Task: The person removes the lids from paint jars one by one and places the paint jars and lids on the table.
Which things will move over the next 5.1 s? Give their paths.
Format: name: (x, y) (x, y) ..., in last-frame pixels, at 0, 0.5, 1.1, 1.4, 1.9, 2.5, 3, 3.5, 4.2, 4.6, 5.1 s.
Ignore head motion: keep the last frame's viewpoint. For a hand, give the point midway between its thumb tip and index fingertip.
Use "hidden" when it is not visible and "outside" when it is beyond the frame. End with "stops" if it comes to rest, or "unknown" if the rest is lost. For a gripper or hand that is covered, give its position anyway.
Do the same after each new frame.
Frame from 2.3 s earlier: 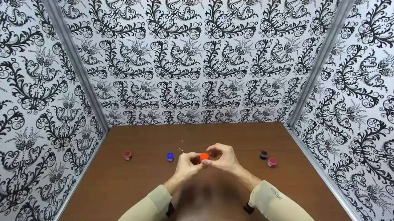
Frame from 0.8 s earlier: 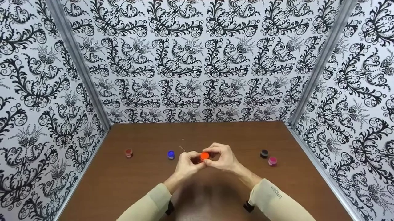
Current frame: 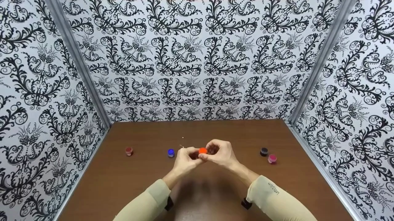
orange paint jar: (201, 153) (200, 156) (199, 156) (200, 158) (198, 155) (199, 156) (200, 155) (196, 152) (192, 149) (189, 147) (190, 146)
orange jar lid: (203, 151) (202, 154) (201, 154) (202, 155) (199, 152) (200, 153) (201, 153) (202, 150) (204, 154) (200, 158) (197, 163)
left hand: (207, 158) (207, 160) (206, 161) (206, 161) (203, 158) (204, 159) (205, 160) (202, 155) (197, 152) (194, 149) (195, 149)
right hand: (204, 155) (203, 156) (199, 158) (200, 158) (200, 156) (200, 156) (200, 155) (203, 152) (204, 157) (201, 161) (199, 166)

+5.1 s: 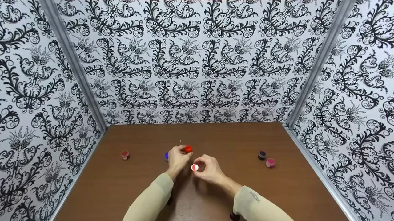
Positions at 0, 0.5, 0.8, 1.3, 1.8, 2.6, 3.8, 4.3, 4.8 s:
orange jar lid: (195, 168) (192, 170) (192, 171) (189, 174) stops
left hand: (192, 153) (191, 153) (191, 154) (191, 155) (190, 156) (188, 156) (170, 150) (157, 153) (144, 160)
right hand: (196, 170) (193, 173) (192, 174) (190, 177) (190, 176) (190, 177) (192, 163) (187, 160) (182, 158)

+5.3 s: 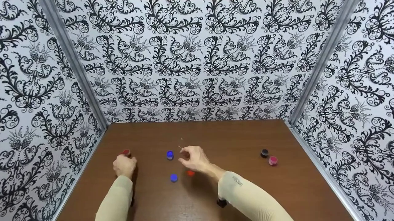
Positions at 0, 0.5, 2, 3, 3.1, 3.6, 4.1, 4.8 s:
dark red paint jar: (126, 153) (126, 153) (128, 153) (145, 146) (148, 146) (162, 145) (174, 150) (186, 155)
left hand: (132, 161) (129, 157) (132, 156) (150, 148) (152, 147) (167, 147) (178, 153) (187, 160)

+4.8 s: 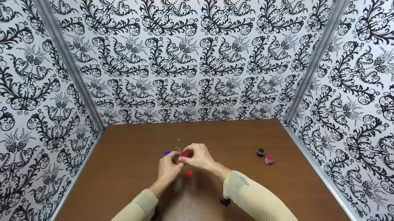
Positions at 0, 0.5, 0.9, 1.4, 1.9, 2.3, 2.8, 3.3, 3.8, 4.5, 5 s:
dark red paint jar: (183, 155) (185, 156) (188, 158) stops
left hand: (184, 160) (188, 161) (192, 162) (194, 162) (193, 159) (193, 159) (195, 162) stops
right hand: (182, 158) (184, 159) (187, 161) (188, 161) (189, 157) (189, 157) (191, 161) (191, 156) (190, 157) (190, 160) (191, 156)

